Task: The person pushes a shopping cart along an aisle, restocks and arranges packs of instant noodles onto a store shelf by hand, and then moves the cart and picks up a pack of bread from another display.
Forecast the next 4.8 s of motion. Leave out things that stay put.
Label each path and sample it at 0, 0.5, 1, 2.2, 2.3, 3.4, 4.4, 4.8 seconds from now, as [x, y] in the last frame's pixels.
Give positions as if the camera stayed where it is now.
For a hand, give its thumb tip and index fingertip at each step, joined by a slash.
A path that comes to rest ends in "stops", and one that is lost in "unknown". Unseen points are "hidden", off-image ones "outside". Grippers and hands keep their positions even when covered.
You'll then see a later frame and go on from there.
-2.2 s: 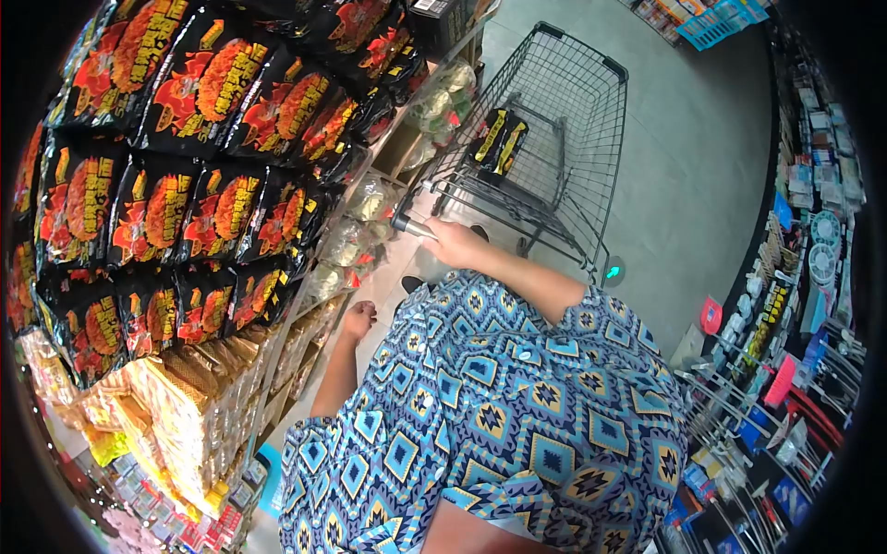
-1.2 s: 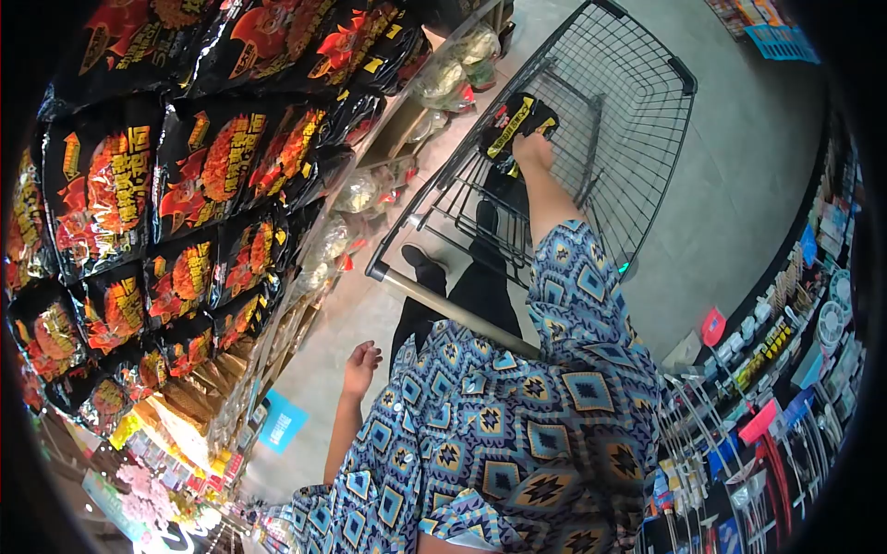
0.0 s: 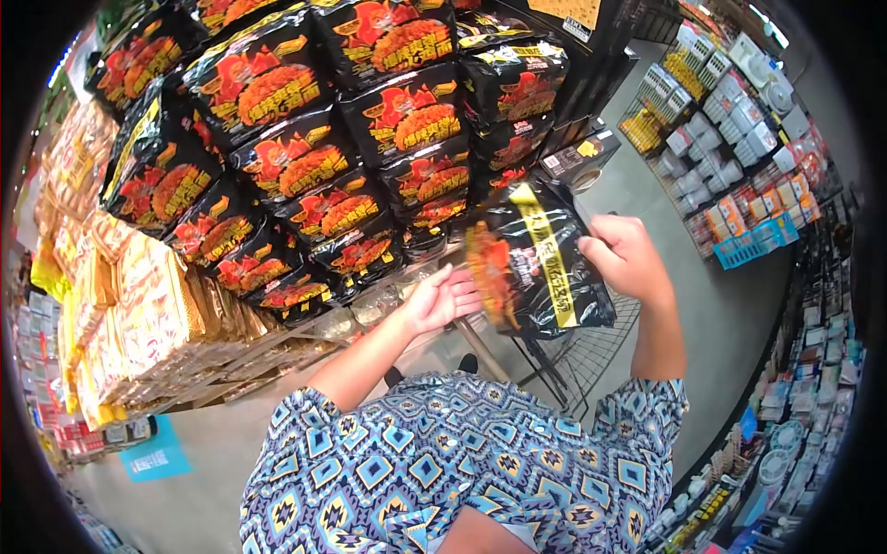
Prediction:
black instant noodle multipack: [538, 260] [424, 262] [408, 255] outside outside outside outside outside
left hand: [450, 264]/[476, 271] [400, 247]/[438, 239] [398, 244]/[434, 232] [356, 343]/[368, 348] [350, 353]/[360, 358] [343, 373]/[351, 377] stops
right hand: [586, 242]/[605, 248] [460, 220]/[471, 214] [444, 213]/[434, 198] outside outside outside outside outside

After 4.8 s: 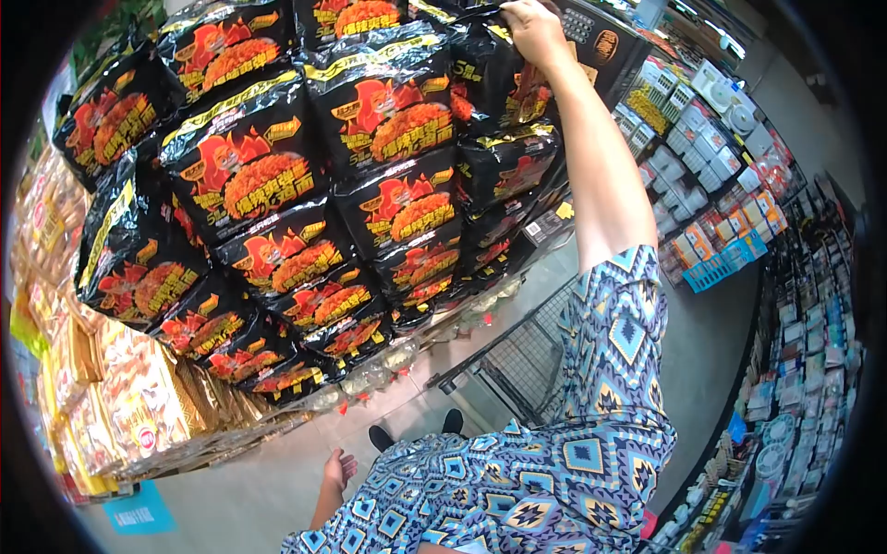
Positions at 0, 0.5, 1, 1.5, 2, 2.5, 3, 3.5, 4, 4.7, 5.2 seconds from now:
metal wire shopping cart: [524, 367] [524, 367] [524, 367] [524, 367] [524, 367] [524, 367] [524, 367] [524, 367] [538, 395] [475, 422] [454, 427]
left hand: [336, 448]/[344, 450] [334, 449]/[340, 450] [335, 450]/[341, 452] [335, 449]/[340, 450] [336, 454]/[341, 456] [339, 444]/[342, 444] [340, 450]/[343, 450] [339, 442]/[344, 447] [347, 429]/[349, 431] [315, 458]/[318, 461] [296, 469]/[304, 482]
right hand: [506, 12]/[503, 12] [508, 16]/[506, 15] [500, 15]/[497, 18] [504, 15]/[504, 11] [526, 61]/[528, 58] [473, 138]/[492, 118] [542, 173]/[542, 164] [490, 403]/[495, 398] [482, 433]/[495, 427] [402, 441]/[412, 425] [382, 445]/[389, 431]

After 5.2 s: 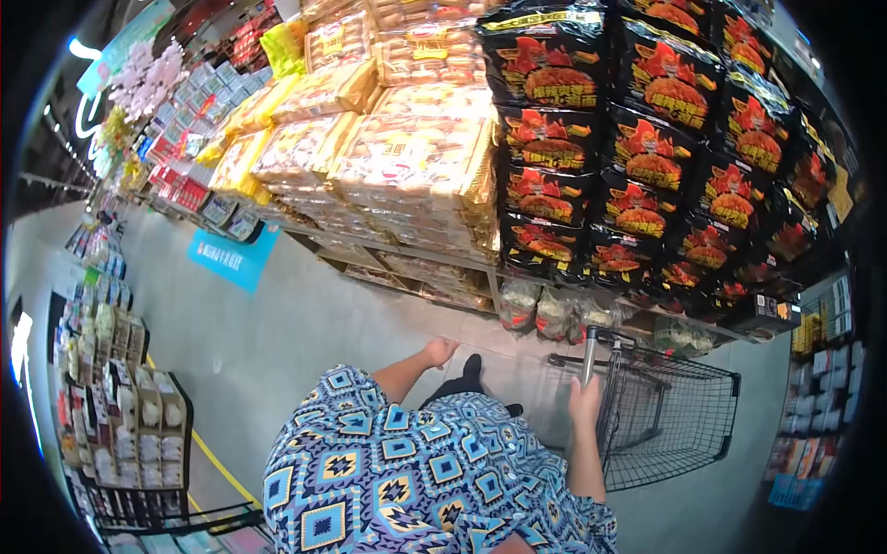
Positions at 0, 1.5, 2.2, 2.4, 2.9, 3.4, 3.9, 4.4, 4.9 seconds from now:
metal wire shopping cart: [654, 409] [547, 390] [533, 391] [541, 383] [544, 374] [564, 394] [562, 391] [552, 393] [541, 404]
left hand: [459, 340]/[451, 356] [408, 332]/[400, 341] [411, 337]/[407, 342] [392, 338]/[390, 343] [390, 336]/[388, 342] [382, 337]/[377, 342] [394, 338]/[393, 340] [390, 343]/[387, 345] [409, 321]/[405, 326]
right hand: [575, 379]/[589, 372] [484, 395]/[496, 398] [476, 370]/[495, 369] [483, 356]/[499, 358] [493, 340]/[508, 345] [526, 365]/[539, 368] [528, 365]/[540, 371] [520, 362]/[531, 366] [492, 351]/[510, 354]

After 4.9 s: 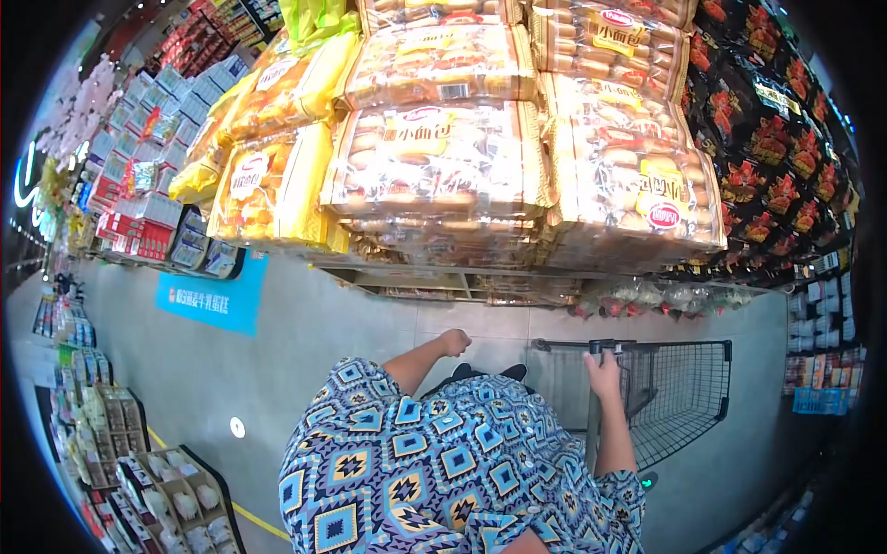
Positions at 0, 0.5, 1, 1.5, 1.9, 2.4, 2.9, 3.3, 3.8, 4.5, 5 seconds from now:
metal wire shopping cart: [658, 395] [675, 392] [671, 392] [652, 388] [630, 402] [659, 404] [714, 406] stops
gold-edged pack of small bread rolls: [635, 187] [635, 187] [635, 187] [635, 187] [635, 187] [635, 187] [635, 187] [635, 187] [635, 187] [688, 177] [687, 173]
left hand: [471, 342]/[465, 347] [454, 346]/[449, 355] [481, 313]/[478, 317] [417, 321]/[411, 328] [434, 316]/[431, 323] [469, 322]/[467, 328] [445, 330]/[445, 335] [449, 330]/[449, 334] [586, 265]/[598, 261] [640, 238]/[657, 240] [640, 244]/[655, 233]
right hand: [587, 355]/[600, 353] [576, 356]/[579, 356] [587, 352]/[601, 351] [587, 345]/[603, 347] [573, 372]/[590, 368] [573, 389]/[591, 386] [697, 247]/[684, 240] [694, 236]/[680, 236] [719, 237]/[707, 235] [729, 222]/[708, 222] [733, 196]/[713, 191]

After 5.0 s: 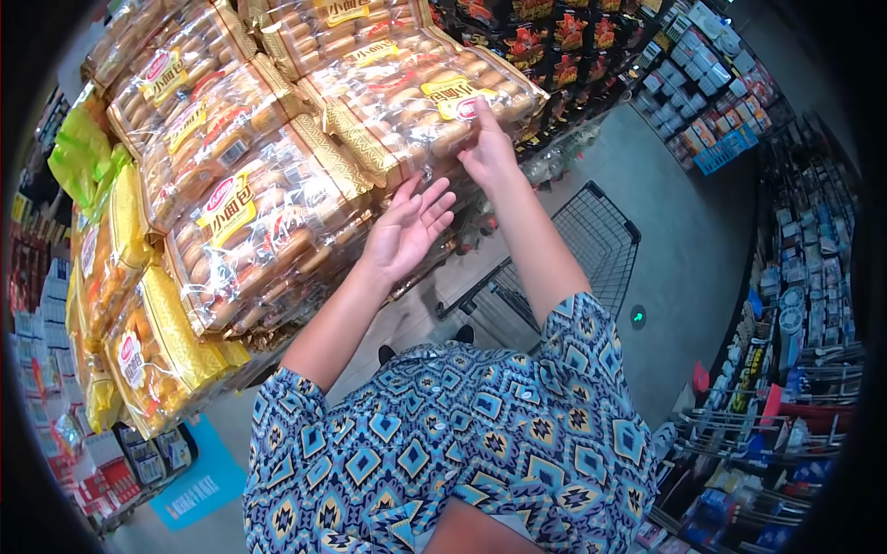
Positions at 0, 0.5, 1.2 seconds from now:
gold-edged pack of small bread rolls: [432, 111] [486, 142] [516, 238]
left hand: [416, 197]/[427, 177] [417, 211]/[440, 203] [467, 270]/[473, 254]
right hand: [479, 101]/[464, 108] [547, 143]/[532, 131] [577, 246]/[550, 238]

